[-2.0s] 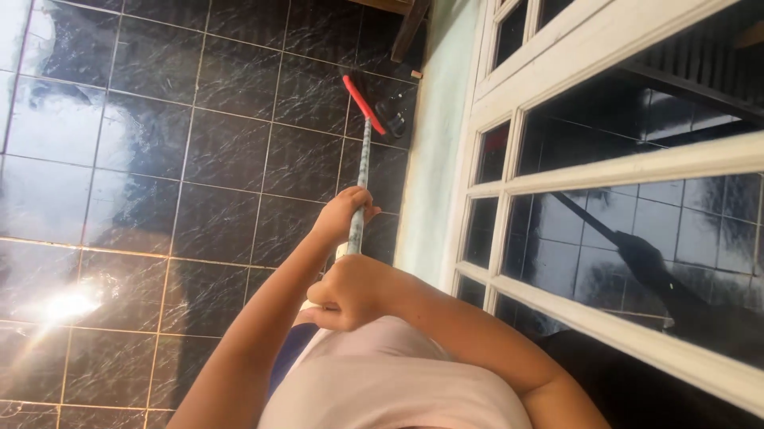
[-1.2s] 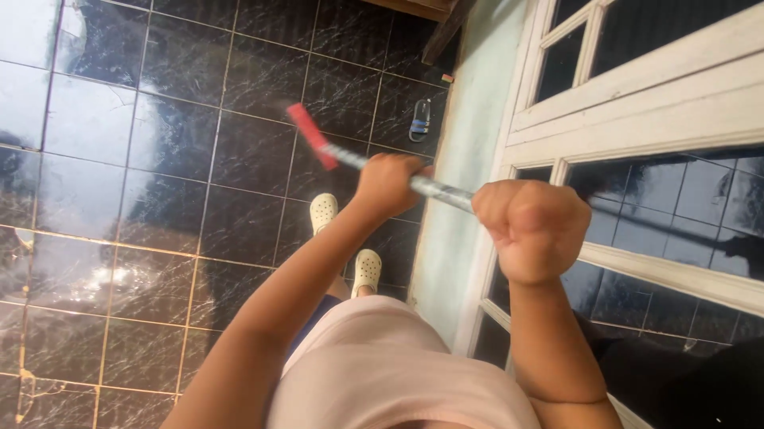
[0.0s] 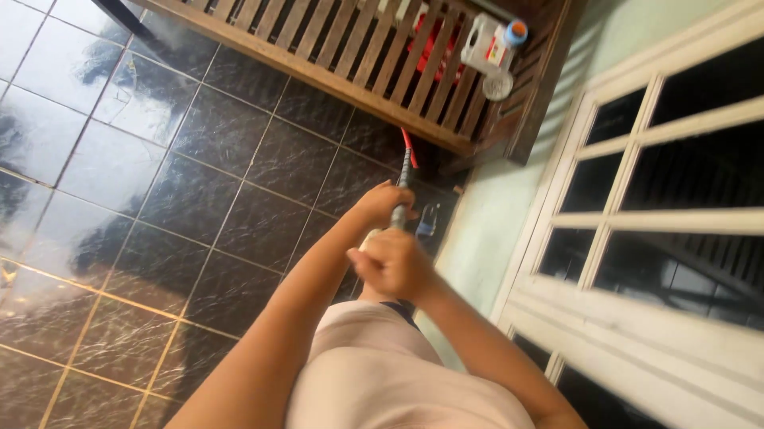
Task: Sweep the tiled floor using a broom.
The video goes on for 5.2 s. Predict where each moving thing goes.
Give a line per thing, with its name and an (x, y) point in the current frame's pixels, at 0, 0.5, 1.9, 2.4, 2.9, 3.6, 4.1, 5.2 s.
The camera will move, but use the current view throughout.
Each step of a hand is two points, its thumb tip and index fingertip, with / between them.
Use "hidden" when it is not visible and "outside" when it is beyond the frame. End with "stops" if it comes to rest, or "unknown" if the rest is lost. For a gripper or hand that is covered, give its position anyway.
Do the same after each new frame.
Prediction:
red broom with grey handle: (405, 176) (290, 174) outside (57, 132) (152, 221) (124, 237) (351, 363) outside
left hand: (419, 214)/(406, 208) (359, 189)/(346, 192) (288, 19)/(286, 42) (174, 121)/(167, 135) (144, 141)/(169, 157) (148, 192)/(175, 195) (323, 304)/(343, 301) (269, 376)/(286, 372)
right hand: (360, 251)/(384, 262) (385, 158)/(392, 177) outside (101, 86)/(115, 92) outside (183, 174)/(167, 151) (313, 312)/(291, 291) outside/(210, 420)

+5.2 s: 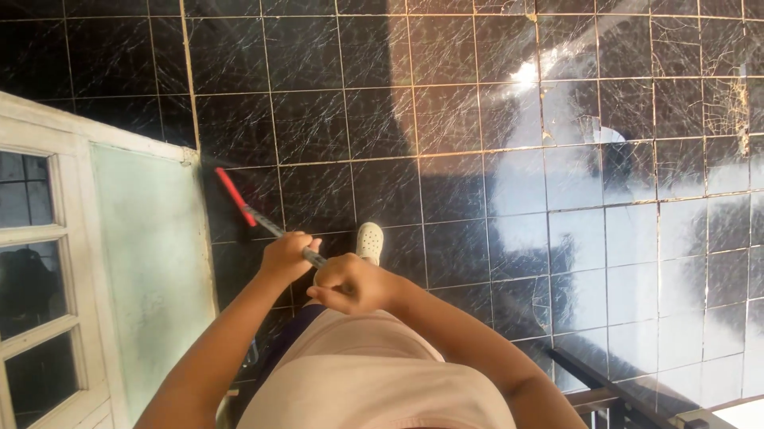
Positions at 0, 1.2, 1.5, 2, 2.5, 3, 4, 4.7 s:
red broom with grey handle: (269, 224) (391, 4) outside outside outside outside outside outside
left hand: (322, 240)/(308, 250) (412, 74)/(398, 83) outside/(413, 7) (328, 0)/(314, 6) outside outside outside outside
right hand: (320, 295)/(348, 299) (362, 28)/(383, 42) outside outside outside outside outside outside

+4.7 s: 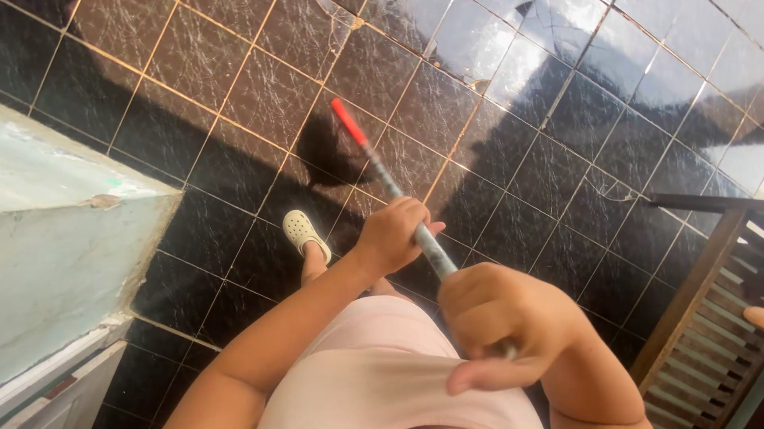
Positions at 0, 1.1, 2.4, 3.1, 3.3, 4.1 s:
red broom with grey handle: (388, 181) (572, 355) (640, 405) (732, 334) outside outside
left hand: (439, 226)/(419, 224) (536, 399)/(517, 377) (587, 407)/(573, 393) (679, 376)/(652, 358) (703, 388)/(674, 371) outside/(763, 294)
right hand: (445, 377)/(489, 345) outside outside outside outside outside

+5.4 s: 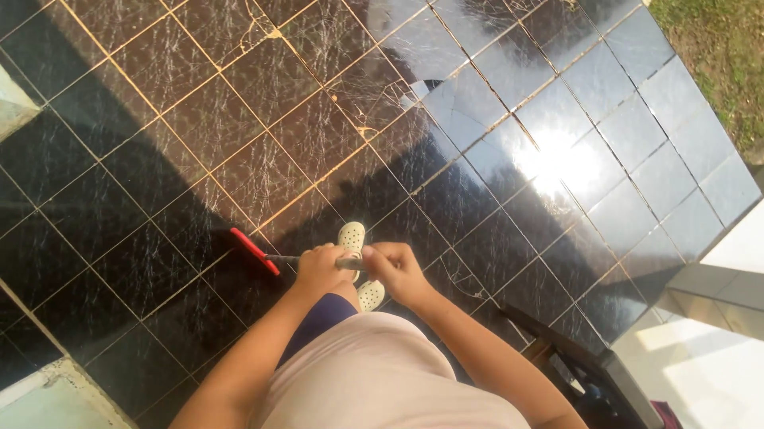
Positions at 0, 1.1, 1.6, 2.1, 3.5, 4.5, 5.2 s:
red broom with grey handle: (284, 260) (240, 193) outside (240, 21) outside outside outside
left hand: (358, 253)/(348, 260) (299, 195)/(292, 207) (462, 38)/(450, 50) (302, 69)/(289, 83) outside outside/(495, 3) outside
right hand: (377, 244)/(379, 272) (298, 191)/(325, 192) (441, 44)/(465, 37) outside outside outside outside

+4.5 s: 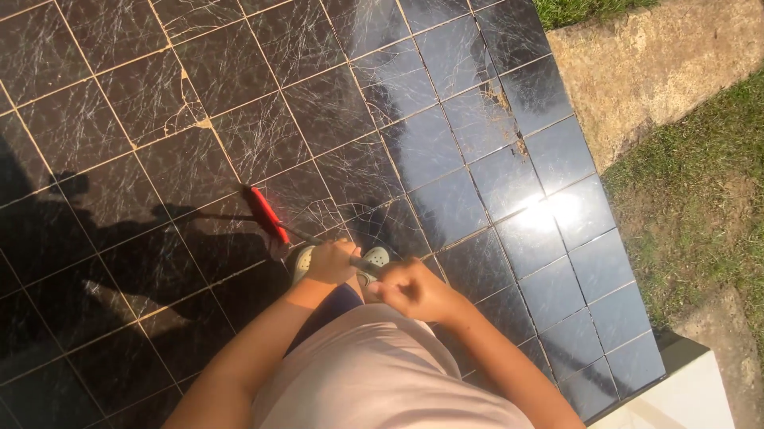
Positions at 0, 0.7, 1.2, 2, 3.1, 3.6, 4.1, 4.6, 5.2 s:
red broom with grey handle: (306, 237) (375, 111) (500, 30) outside (622, 4) (375, 213) (228, 280) outside outside
left hand: (360, 249)/(351, 255) (414, 158)/(405, 163) (514, 78)/(501, 88) (501, 46)/(489, 52) (618, 47)/(608, 39) (374, 147)/(367, 148) (229, 190)/(228, 196) outside outside
right hand: (375, 287)/(398, 296) (475, 203)/(514, 196) (566, 43)/(581, 59) (608, 4)/(624, 16) outside (381, 181)/(406, 165) (29, 180)/(88, 166) outside outside

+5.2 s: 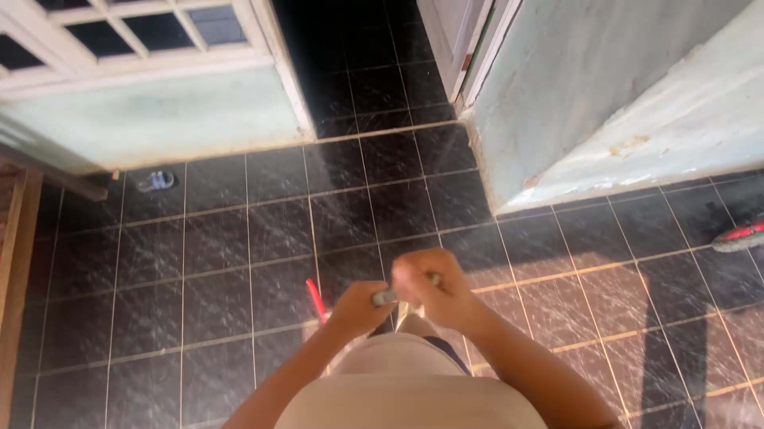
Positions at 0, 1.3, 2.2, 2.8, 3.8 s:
red broom with grey handle: (380, 298) outside outside outside outside
left hand: (393, 304)/(386, 301) outside outside outside outside
right hand: (398, 271)/(413, 300) outside outside outside outside

